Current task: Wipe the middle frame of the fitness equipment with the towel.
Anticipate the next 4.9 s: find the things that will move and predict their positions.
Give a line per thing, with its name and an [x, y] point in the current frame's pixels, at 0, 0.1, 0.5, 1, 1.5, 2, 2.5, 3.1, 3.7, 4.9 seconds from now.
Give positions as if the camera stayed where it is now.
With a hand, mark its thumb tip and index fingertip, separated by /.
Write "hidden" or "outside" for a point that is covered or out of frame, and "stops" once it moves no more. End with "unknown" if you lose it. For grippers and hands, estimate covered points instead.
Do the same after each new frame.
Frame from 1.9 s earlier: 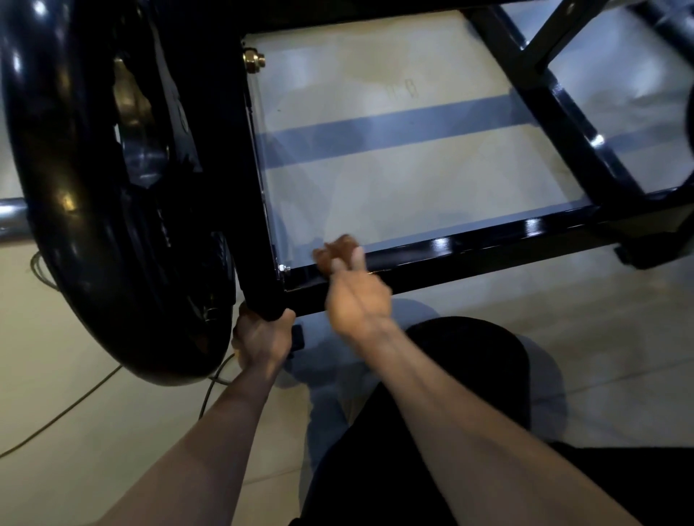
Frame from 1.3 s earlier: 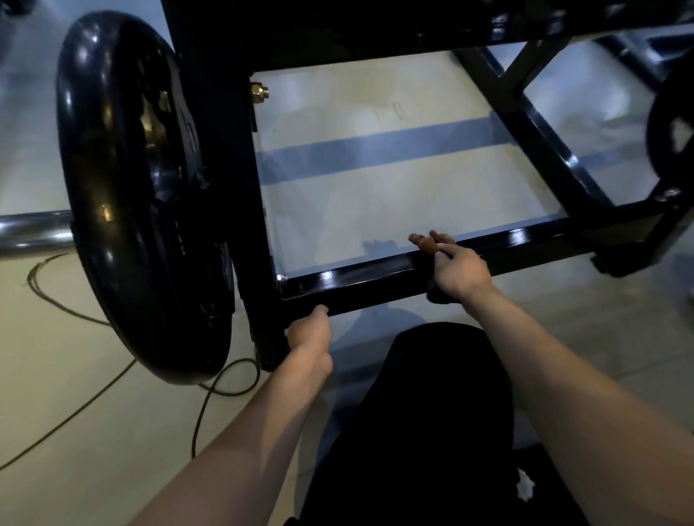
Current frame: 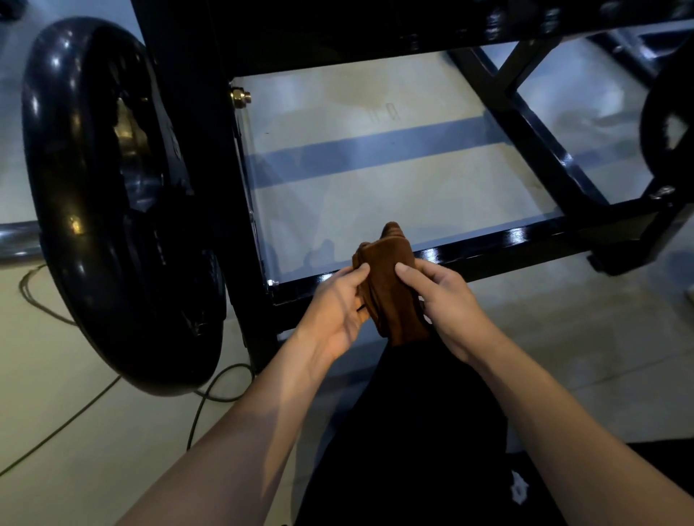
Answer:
brown towel: [390, 284] [390, 273] [359, 281] [385, 239] [296, 275] [286, 274] [412, 245] [457, 233] [515, 221] [611, 200]
left hand: [369, 268]/[378, 265] [367, 261]/[367, 255] [369, 261]/[377, 266] [299, 321]/[266, 331] [280, 314]/[265, 317] [280, 316]/[252, 316] [342, 266]/[346, 273] [418, 221]/[416, 219] [485, 213]/[478, 226] [477, 221]/[470, 246]
right hand: [400, 265]/[388, 266] [400, 260]/[395, 257] [361, 283]/[380, 248] [388, 252]/[399, 227] [303, 296]/[296, 270] [279, 297]/[273, 276] [408, 257]/[399, 234] [457, 246]/[448, 227] [511, 237]/[501, 223] [625, 211]/[611, 197]

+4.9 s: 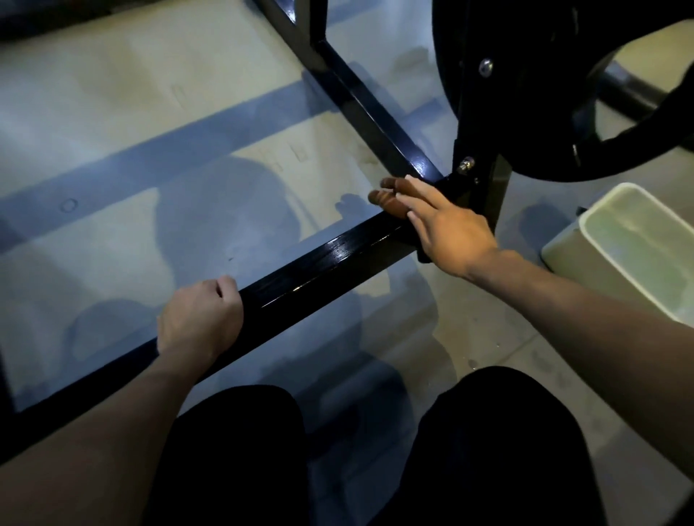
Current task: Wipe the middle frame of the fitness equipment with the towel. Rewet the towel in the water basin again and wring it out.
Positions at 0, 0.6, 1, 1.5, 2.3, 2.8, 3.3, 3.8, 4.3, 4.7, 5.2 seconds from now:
brown towel: [395, 198] [436, 173] [560, 270] outside [655, 264] [670, 252] [641, 255] [617, 263] [626, 266] [629, 274] [624, 261]
left hand: [221, 275]/[220, 314] [348, 216]/[335, 231] [532, 287]/[532, 258] outside [692, 232]/[686, 245] [633, 205]/[631, 209] [614, 230]/[614, 233] [589, 245]/[590, 247] [597, 246]/[597, 248] [598, 274]/[601, 268] [602, 254]/[605, 254]
right hand: [410, 213]/[397, 192] [446, 190]/[433, 172] [583, 257]/[564, 251] outside outside/[668, 243] outside [679, 281]/[680, 280] [650, 283]/[650, 275] [653, 288]/[656, 287] [628, 287]/[641, 265] [613, 270]/[622, 260]

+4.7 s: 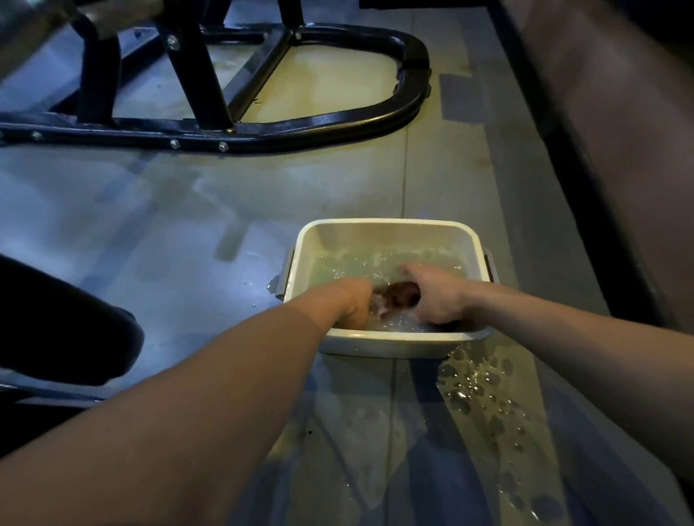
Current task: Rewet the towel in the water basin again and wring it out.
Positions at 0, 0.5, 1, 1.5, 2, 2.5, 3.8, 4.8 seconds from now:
brown towel: [397, 296] [382, 287] [383, 283] [381, 296] [374, 279] [382, 287] [384, 254] [395, 262]
left hand: [375, 323]/[375, 310] [361, 297]/[364, 292] [349, 296]/[352, 287] [365, 300]/[362, 303] [352, 298]/[360, 285] [358, 304]/[365, 299] [381, 281]/[376, 255] [388, 296]/[373, 254]
right hand: [407, 315]/[398, 276] [382, 306]/[381, 287] [409, 296]/[405, 291] [394, 310]/[401, 309] [384, 288]/[384, 286] [402, 293]/[405, 298] [393, 244]/[394, 229] [397, 244]/[398, 244]

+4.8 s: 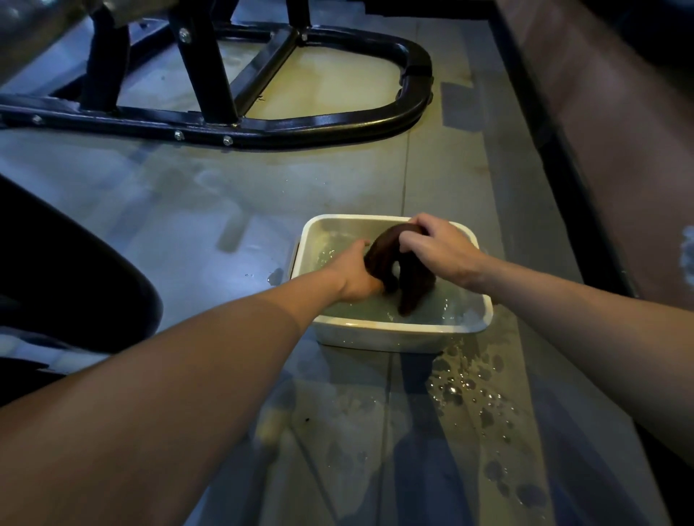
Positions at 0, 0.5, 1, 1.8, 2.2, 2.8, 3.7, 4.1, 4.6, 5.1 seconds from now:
brown towel: [397, 258] [398, 235] [388, 276] [382, 275] [381, 267] [393, 264] [398, 277] [390, 263] [405, 266] [402, 265]
left hand: [389, 290]/[376, 250] [413, 274]/[395, 250] [379, 295]/[375, 288] [380, 288]/[381, 286] [402, 247]/[393, 278] [382, 270]/[386, 253] [376, 300]/[388, 277] [386, 255]/[397, 270] [394, 288]/[391, 282] [389, 272]/[390, 262]
right hand: [400, 240]/[401, 240] [403, 201]/[405, 205] [405, 278]/[415, 247] [388, 291]/[389, 250] [394, 275]/[387, 249] [394, 291]/[403, 292] [415, 287]/[413, 276] [394, 304]/[397, 227] [408, 277]/[424, 278] [402, 285]/[405, 251]

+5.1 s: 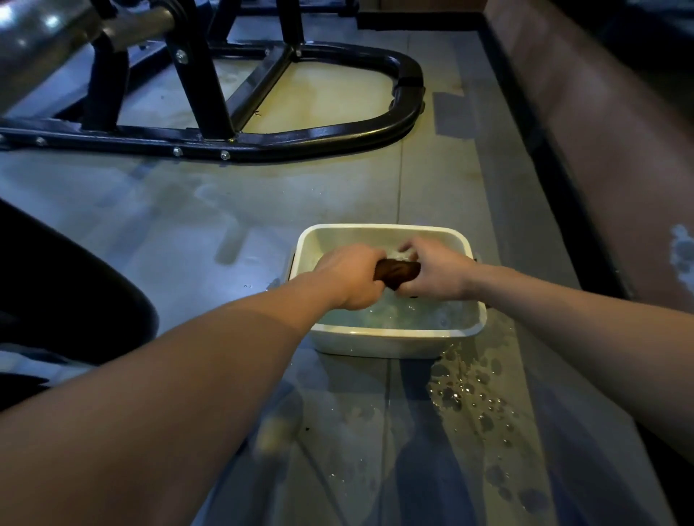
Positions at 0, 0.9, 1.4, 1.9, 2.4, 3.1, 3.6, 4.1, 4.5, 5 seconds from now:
brown towel: [396, 272] [386, 279] [379, 289] [388, 277] [384, 260] [390, 277] [398, 258] [400, 269] [401, 271] [379, 246]
left hand: [383, 280]/[384, 270] [381, 276]/[380, 266] [353, 297]/[362, 279] [381, 294]/[382, 267] [389, 258]/[399, 274] [382, 276]/[388, 251] [399, 255]/[396, 259] [390, 280]/[392, 275] [393, 269]/[410, 245] [387, 244]/[388, 257]
right hand: [396, 292]/[399, 258] [388, 310]/[394, 307] [394, 300]/[392, 292] [393, 277]/[387, 272] [391, 291]/[395, 224] [394, 310]/[398, 306] [406, 284]/[398, 224] [395, 286]/[410, 294] [390, 296]/[399, 295] [411, 278]/[393, 218]

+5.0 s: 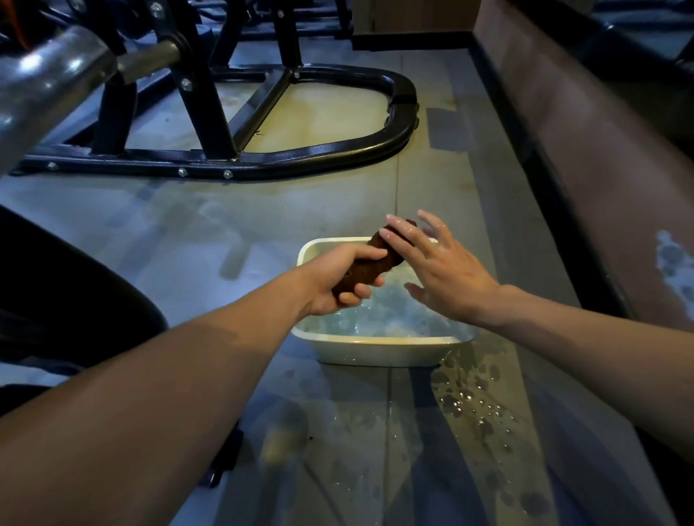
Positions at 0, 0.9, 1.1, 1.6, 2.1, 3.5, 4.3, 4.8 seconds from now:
brown towel: [375, 258] [384, 274] [391, 274] [393, 253] [400, 271] [583, 184] hidden hidden
left hand: [382, 256]/[384, 268] [375, 275]/[371, 270] [384, 280]/[382, 263] [404, 249]/[403, 267] [385, 292]/[381, 290] [332, 216]/[407, 259] unknown
right hand: [407, 288]/[388, 231] [389, 294]/[395, 299] [391, 299]/[396, 298] [408, 269]/[400, 207] [406, 272]/[418, 273] [647, 12]/[507, 125] unknown

